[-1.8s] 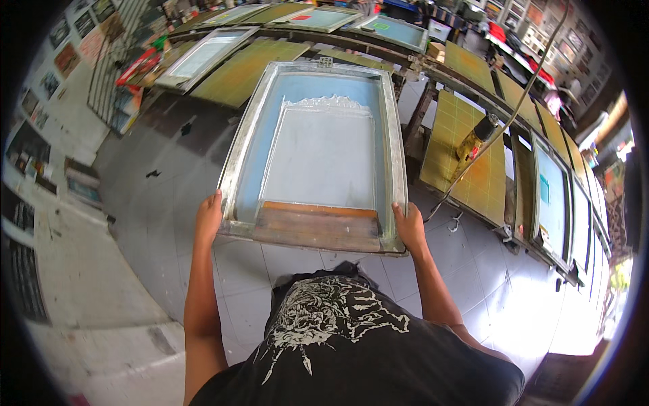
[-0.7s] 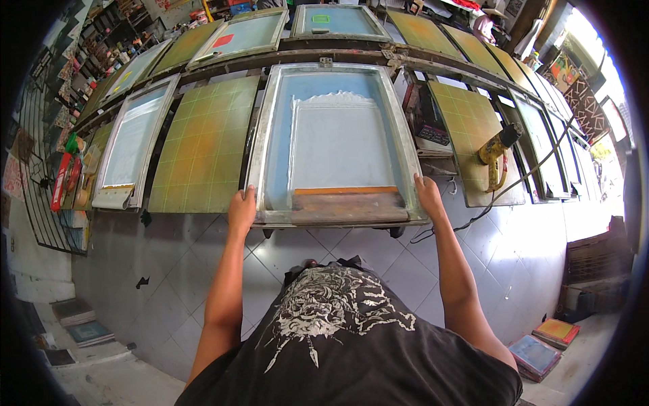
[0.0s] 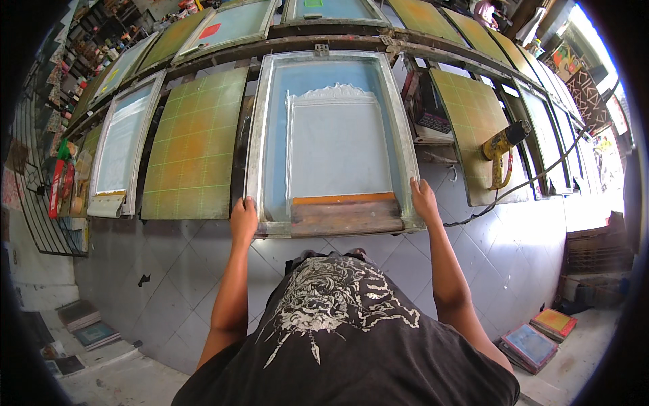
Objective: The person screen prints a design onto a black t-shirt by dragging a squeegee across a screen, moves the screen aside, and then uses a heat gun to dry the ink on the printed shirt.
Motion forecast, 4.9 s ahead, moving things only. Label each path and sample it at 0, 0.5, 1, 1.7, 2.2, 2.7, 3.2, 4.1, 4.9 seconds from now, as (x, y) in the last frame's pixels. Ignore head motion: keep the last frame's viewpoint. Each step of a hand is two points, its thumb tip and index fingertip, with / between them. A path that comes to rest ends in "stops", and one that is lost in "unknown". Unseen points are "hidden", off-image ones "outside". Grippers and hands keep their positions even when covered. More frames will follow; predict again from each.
wooden squeegee with orange blade: (345, 215) (345, 215) (344, 213) (340, 198) (341, 196) (340, 196) (339, 107) (340, 144) (343, 202)
left hand: (248, 197)/(242, 199) (248, 204)/(240, 202) (253, 205)/(246, 197) (250, 216)/(246, 206) (252, 215)/(247, 205) (275, 207)/(266, 182) (294, 113)/(296, 104) (296, 145)/(298, 134) (292, 209)/(295, 199)
right hand: (413, 179)/(417, 188) (394, 217)/(401, 193) (385, 229)/(384, 212) (386, 206)/(384, 190) (385, 206)/(384, 191) (386, 204)/(384, 189) (380, 115)/(377, 103) (381, 147)/(382, 132) (389, 209)/(387, 196)

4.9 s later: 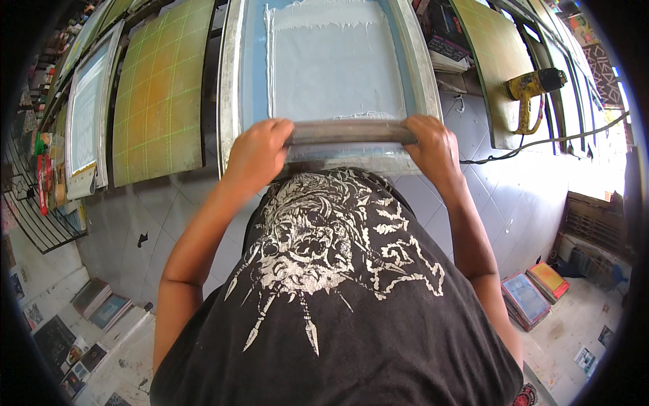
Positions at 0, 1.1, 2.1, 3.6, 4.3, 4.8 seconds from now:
wooden squeegee with orange blade: (350, 133) (342, 71) (349, 154) (329, 6) (346, 118) (351, 139)
left hand: (280, 146)/(283, 132) (278, 89)/(285, 70) (280, 171)/(287, 151) (286, 10)/(279, 4) (292, 129)/(281, 118) (285, 156)/(289, 136)
right hand: (409, 142)/(407, 127) (394, 83)/(390, 67) (407, 164)/(406, 147) (372, 9)/outside (399, 123)/(407, 109) (411, 148)/(411, 134)

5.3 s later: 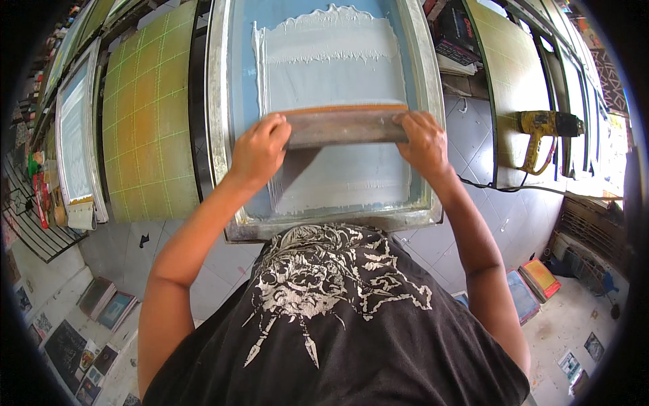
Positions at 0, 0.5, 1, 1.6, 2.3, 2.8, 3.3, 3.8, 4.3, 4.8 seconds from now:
metal screen printing frame with blue mesh and white ink: (324, 97) (324, 97) (324, 97) (324, 97) (324, 97) (324, 97) (324, 97) (324, 97) (329, 98) (306, 179)
wooden squeegee with orange blade: (345, 126) (330, 12) (349, 214) (349, 196) (330, 16) (359, 150) (347, 205) (414, 279) stops
left hand: (278, 143)/(284, 129) (273, 19)/(267, 6) (285, 231)/(292, 212) (283, 215)/(289, 199) (281, 24)/(273, 11) (274, 170)/(282, 154) (305, 225)/(302, 212) (236, 190)/(215, 181) (212, 186)/(218, 188) (179, 234)/(188, 230)
right hand: (402, 137)/(399, 122) (386, 21)/(401, 12) (404, 218)/(406, 209) (407, 202)/(403, 190) (380, 24)/(387, 7) (425, 158)/(425, 138) (383, 219)/(396, 199) (431, 186)/(443, 179) (449, 176)/(440, 179) (408, 277)/(401, 273)

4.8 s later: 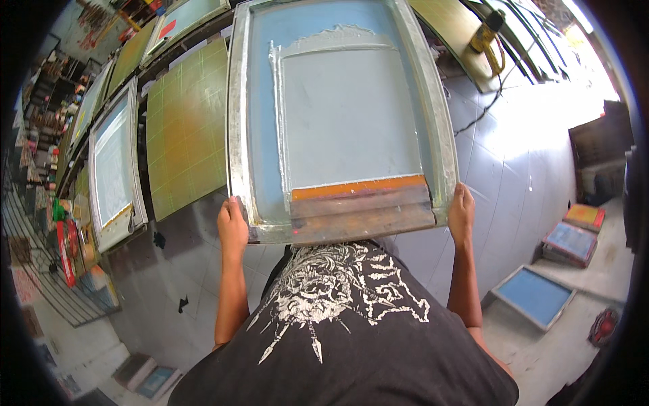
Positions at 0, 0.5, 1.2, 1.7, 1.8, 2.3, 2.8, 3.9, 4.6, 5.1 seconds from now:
metal screen printing frame with blue mesh and white ink: (340, 114) (412, 234) (518, 291) (571, 231) (580, 220) (604, 168) (600, 115) (581, 76) (580, 82) (582, 87)
left hand: (230, 195)/(238, 202) (284, 253)/(278, 262) (451, 269)/(436, 270) (539, 203)/(524, 208) (550, 187)/(537, 192) (578, 138)/(570, 143) (578, 105)/(573, 110) (584, 90)/(577, 88) (584, 95)/(576, 93) (590, 100)/(584, 94)
right hand: (458, 184)/(452, 192) (454, 349)/(443, 346) (480, 378)/(475, 370) (536, 332)/(529, 329) (547, 323)/(540, 320) (592, 256)/(584, 255) (613, 178)/(608, 183) (600, 106)/(600, 111) (598, 110)/(597, 116) (597, 116)/(596, 119)

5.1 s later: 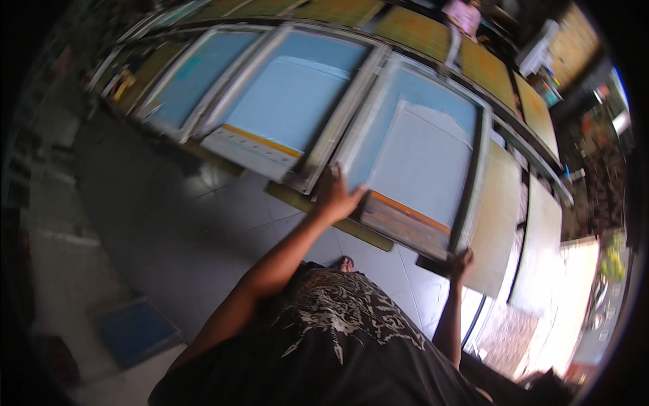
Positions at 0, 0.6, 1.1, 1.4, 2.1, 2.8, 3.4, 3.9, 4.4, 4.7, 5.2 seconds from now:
metal screen printing frame with blue mesh and white ink: (414, 160) (418, 142) (418, 142) (418, 142) hidden hidden hidden hidden hidden hidden hidden
yellow and black heat gun: (122, 81) (122, 81) (122, 81) (122, 81) (139, 72) (133, 72) (114, 72) (98, 74) (95, 75) stops
left hand: (364, 187)/(335, 163) (181, 266)/(181, 257) (170, 306)/(171, 307) (170, 277)/(176, 282) (90, 235)/(92, 239) (102, 176)/(103, 177) (89, 125)/(91, 125) (99, 92)/(99, 87) unknown
right hand: (468, 249)/(460, 253) (202, 217)/(205, 213) (121, 143)/(127, 145) (123, 99)/(130, 102) (143, 79)/(144, 79) (137, 82)/(139, 84) (113, 82)/(119, 78) (99, 79)/(104, 74) (96, 81)/(100, 78) stops

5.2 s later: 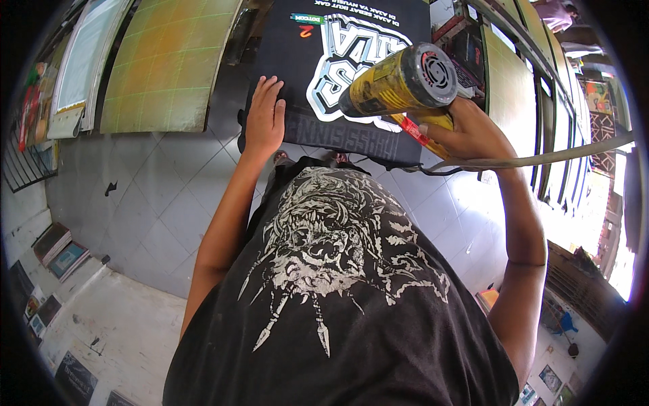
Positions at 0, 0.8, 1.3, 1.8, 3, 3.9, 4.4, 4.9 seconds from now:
yellow and black heat gun: (401, 83) (341, 64) (335, 67) (337, 68) (350, 86) (362, 92) (371, 91) (384, 89)
right hand: (424, 128)/(418, 102) (387, 102)/(383, 78) (383, 102)/(380, 80) (385, 103)/(383, 83) (396, 119)/(396, 94) (405, 130)/(407, 107) (412, 132)/(411, 107) (420, 129)/(420, 102)

